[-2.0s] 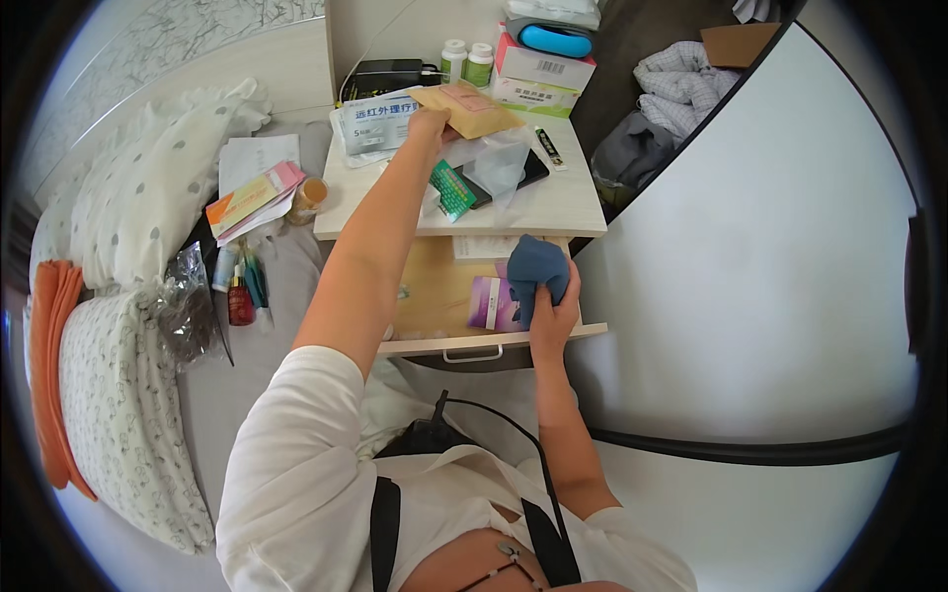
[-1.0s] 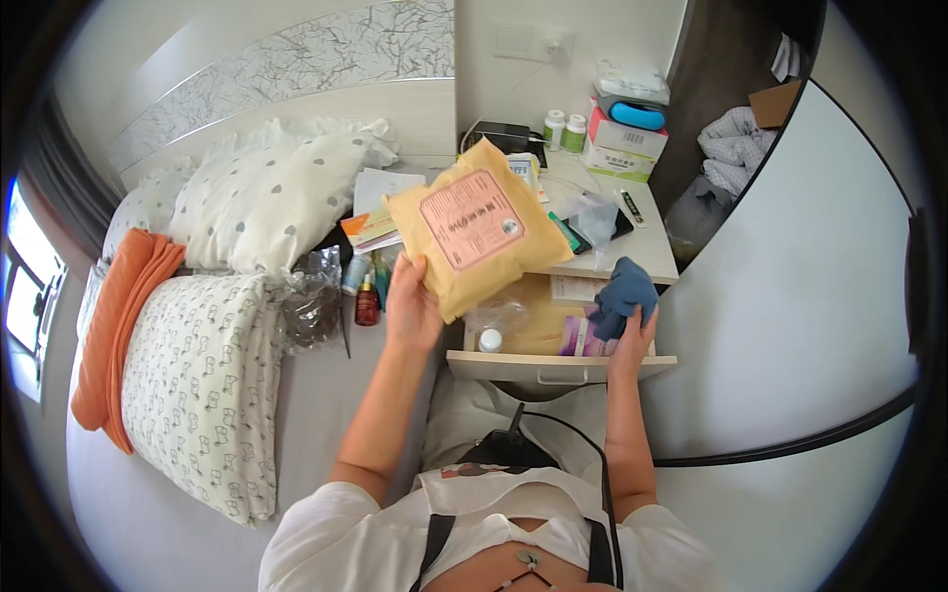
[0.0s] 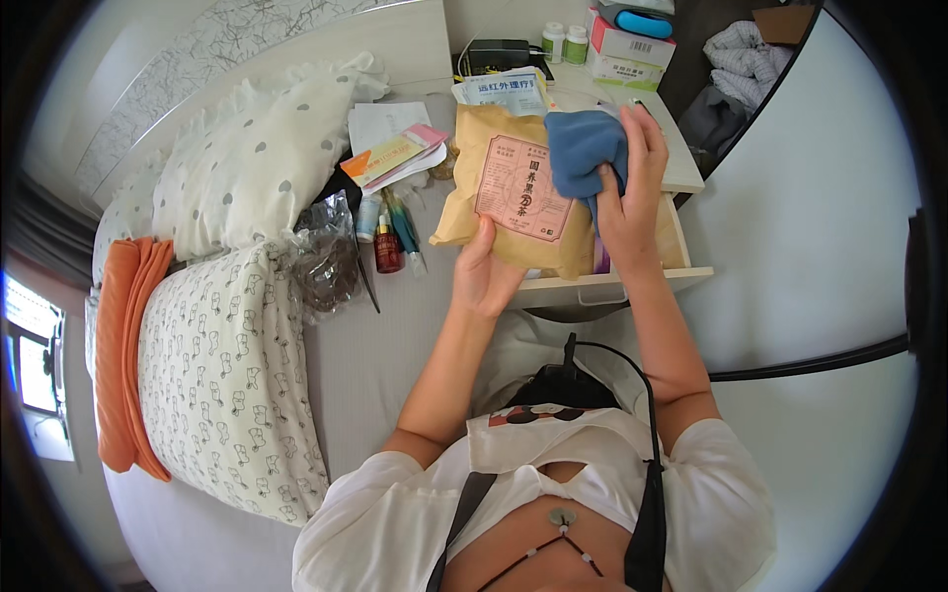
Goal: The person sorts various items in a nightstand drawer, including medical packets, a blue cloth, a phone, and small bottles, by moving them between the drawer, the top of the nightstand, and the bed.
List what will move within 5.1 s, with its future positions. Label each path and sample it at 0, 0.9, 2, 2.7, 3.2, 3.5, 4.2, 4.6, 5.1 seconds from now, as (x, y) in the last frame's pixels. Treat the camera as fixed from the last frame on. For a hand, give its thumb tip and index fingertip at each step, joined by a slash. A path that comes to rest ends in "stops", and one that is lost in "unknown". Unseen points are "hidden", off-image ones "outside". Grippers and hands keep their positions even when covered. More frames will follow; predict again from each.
tan paper pouch with pink label: (518, 192) (520, 218) (584, 209) (569, 233) (545, 234) (508, 195) (647, 247) (654, 229) (628, 213)
blue cloth: (584, 151) (499, 165) (635, 255) (613, 166) (571, 195) (577, 260) (654, 321) (688, 297) (655, 263)
left hand: (483, 213)/(507, 183) (502, 219)/(505, 190) (584, 282)/(602, 228) (529, 221)/(531, 207) (522, 218)/(525, 204) (448, 199)/(457, 185) (605, 277)/(629, 253) (598, 229)/(588, 216) (607, 250)/(596, 221)
right hand: (600, 162)/(621, 115) (527, 183)/(517, 153) (635, 200)/(613, 192) (623, 200)/(624, 178) (566, 236)/(563, 206) (588, 267)/(590, 253) (659, 254)/(638, 247) (683, 248)/(668, 241) (652, 220)/(641, 226)

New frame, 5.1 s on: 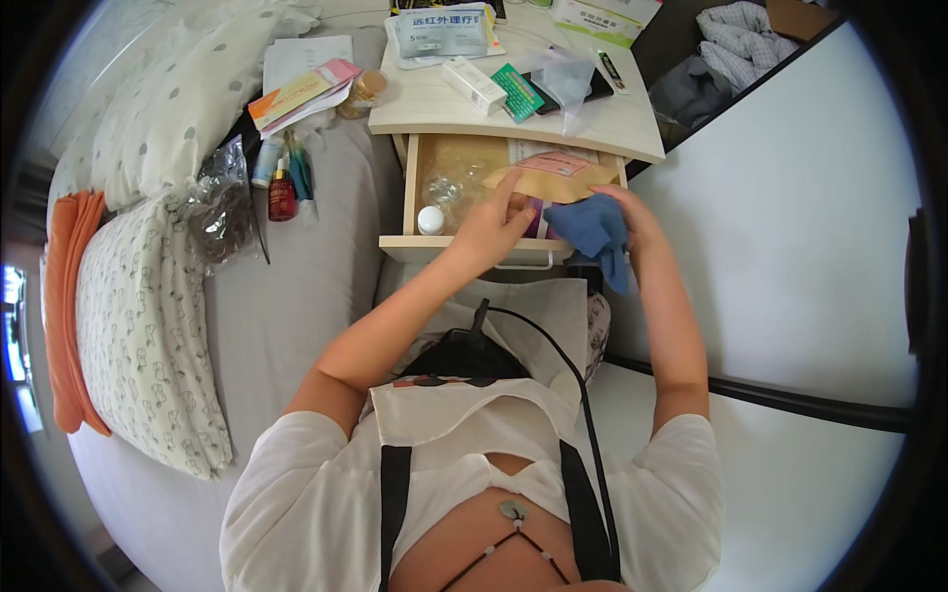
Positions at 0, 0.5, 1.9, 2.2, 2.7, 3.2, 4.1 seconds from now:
tan paper pouch with pink label: (552, 173) (482, 151) (443, 163) stops
blue cloth: (592, 232) (506, 193) (569, 237) (497, 259) (404, 285) (372, 272) (421, 219)
empty clear plastic bag: (452, 182) (452, 182) (542, 183) (473, 198) (324, 206) (268, 300) (241, 306)
left hand: (529, 211)/(522, 176) (376, 158)/(385, 148) (436, 178)/(419, 127) (473, 254)/(448, 142) (293, 245)/(298, 194) (238, 303)/(232, 291) (259, 173)/(263, 157)
right hand: (595, 185)/(583, 189) (509, 149)/(498, 158) (575, 177)/(570, 168) (485, 188)/(484, 175) (384, 230)/(378, 202) (366, 201)/(353, 202) (449, 174)/(437, 158)

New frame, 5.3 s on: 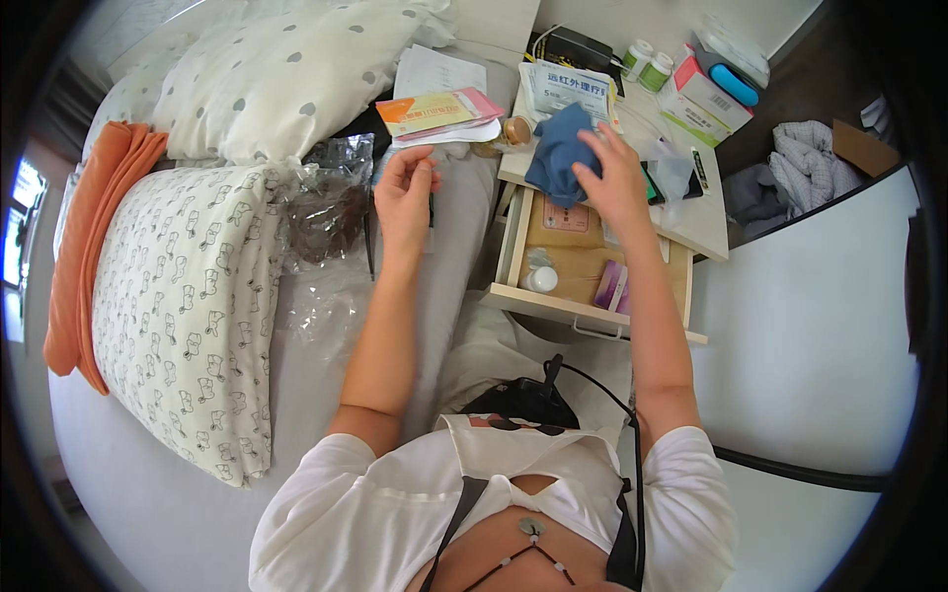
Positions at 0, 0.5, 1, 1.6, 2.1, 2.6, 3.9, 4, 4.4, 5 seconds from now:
yellow and orange medical packet: (421, 112) (421, 112) (405, 111) (406, 108) (410, 106) (535, 6) (575, 204) (580, 204) (584, 200) (585, 225)
pink fever patch packet: (478, 105) (477, 102) (475, 99) (480, 103) (483, 100) hidden (504, 174) (505, 175) (519, 185) (567, 186)
pink fever patch packet: hidden hidden hidden hidden hidden (478, 49) hidden hidden (472, 129) (499, 168)
left hand: (428, 162)/(432, 150) (392, 158)/(387, 141) (391, 159)/(384, 141) (394, 159)/(387, 141) (399, 158)/(395, 139) (438, 160)/(451, 150) (483, 176)/(502, 169) (485, 177)/(503, 169) (496, 186)/(505, 172) (479, 173)/(500, 165)
right hand: (582, 168)/(585, 140) (454, 138)/(441, 103) (432, 139)/(422, 100) (423, 139)/(423, 107) (435, 121)/(433, 113) (509, 49)/(503, 46) (583, 210)/(585, 199) (589, 210)/(591, 198) (597, 209)/(600, 197) (593, 217)/(590, 204)

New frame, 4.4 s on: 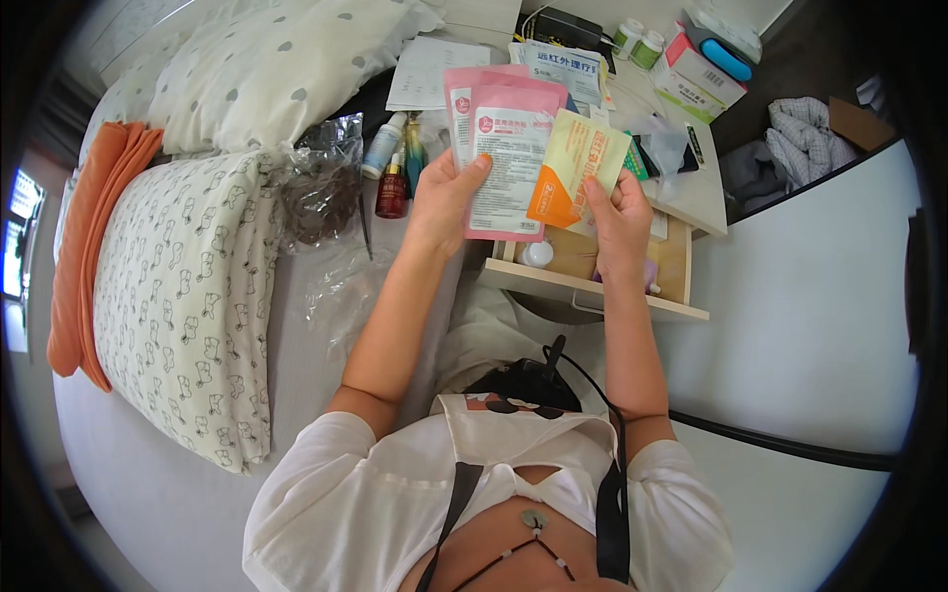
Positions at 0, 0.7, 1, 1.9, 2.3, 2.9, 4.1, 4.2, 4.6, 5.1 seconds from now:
yellow and orange medical packet: (576, 170) (578, 196) (584, 195) (572, 196) (551, 210) (602, 193) (553, 163) (555, 165) (571, 172) (576, 170)
pink fever patch packet: (511, 158) (560, 159) (564, 159) (559, 173) (542, 174) (591, 169) (510, 165) (510, 166) stops
pink fever patch packet: (462, 104) (490, 141) (492, 142) (495, 144) (507, 153) (625, 118) (476, 120) stops
left hand: (487, 158)/(496, 145) (470, 146)/(491, 138) (474, 147)/(492, 137) (477, 151)/(487, 135) (495, 154)/(504, 139) (484, 162)/(493, 155) (530, 187)/(532, 172) (531, 186)/(532, 172) (537, 194)/(536, 174) (538, 195)/(538, 177)
right hand: (590, 180)/(593, 168) (587, 188)/(584, 176) (593, 190)/(589, 178) (584, 194)/(557, 170) (569, 202)/(550, 173) (617, 196)/(610, 176) (588, 188)/(586, 180) (591, 188)/(590, 180) (611, 185)/(607, 193) (620, 182)/(610, 197)

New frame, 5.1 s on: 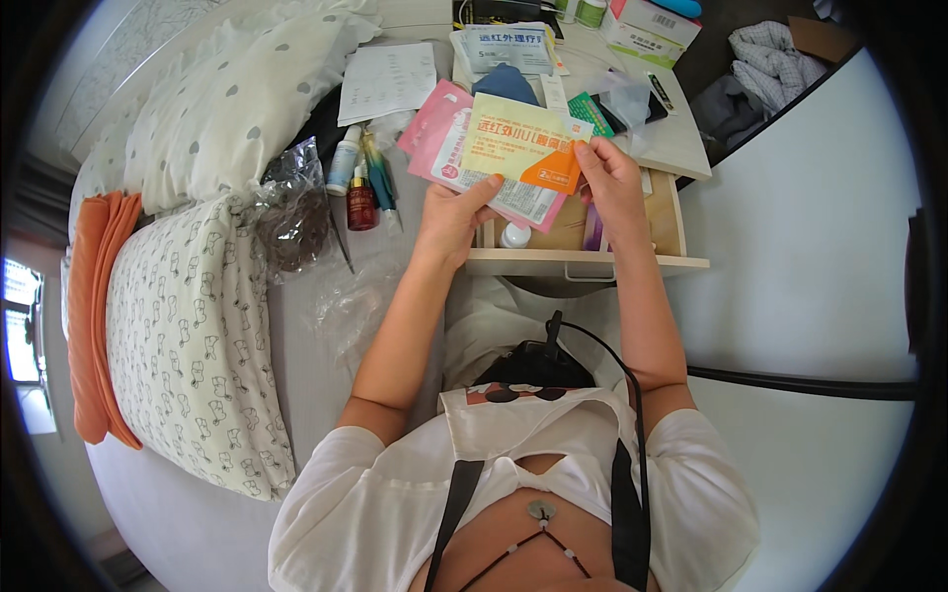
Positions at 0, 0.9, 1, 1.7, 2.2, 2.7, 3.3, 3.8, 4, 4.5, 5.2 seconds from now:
yellow and orange medical packet: (526, 144) (531, 147) (528, 148) (550, 146) (607, 135) (562, 217) (548, 226) (550, 233) (619, 217) (539, 210) (548, 216)
pink fever patch packet: (471, 158) (478, 162) (478, 162) (499, 150) (577, 115) (545, 144) (540, 154) (505, 152) (495, 153) (502, 151) (467, 143)
pink fever patch packet: (427, 118) (423, 126) (421, 126) (459, 87) (484, 136) (465, 121) (464, 124) (425, 118) (422, 117) (443, 106) (491, 84)
left hand: (498, 177)/(496, 159) (501, 177)/(498, 161) (500, 178)/(498, 163) (479, 163)/(500, 155) (464, 157)/(480, 152) (467, 158)/(482, 149) (474, 161)/(479, 152) (441, 153)/(442, 145) (433, 151)/(433, 145) (451, 152)/(454, 144) (455, 154)/(452, 142)
right hand: (579, 145)/(573, 162) (558, 164)/(561, 148) (552, 172)/(557, 156) (566, 176)/(565, 171) (621, 167)/(623, 156) (595, 207)/(581, 188) (577, 215)/(565, 198) (589, 229)/(576, 215) (640, 220)/(624, 194) (574, 205)/(564, 192) (572, 196)/(569, 188)

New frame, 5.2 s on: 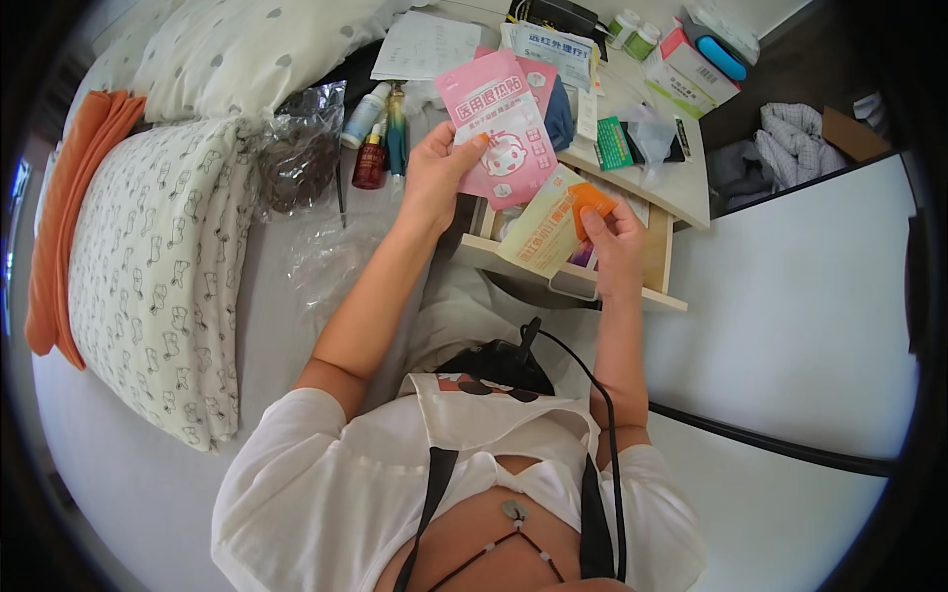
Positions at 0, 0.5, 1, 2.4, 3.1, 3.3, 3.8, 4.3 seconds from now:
yellow and orange medical packet: (555, 222) (534, 225) (523, 230) (548, 226) stops
pink fever patch packet: (539, 81) (506, 54) (502, 53) hidden hidden hidden hidden hidden
right hand: (585, 209)/(582, 201) (560, 210)/(559, 192) (551, 212)/(549, 196) (582, 211)/(586, 208) (585, 210)/(588, 211) stops

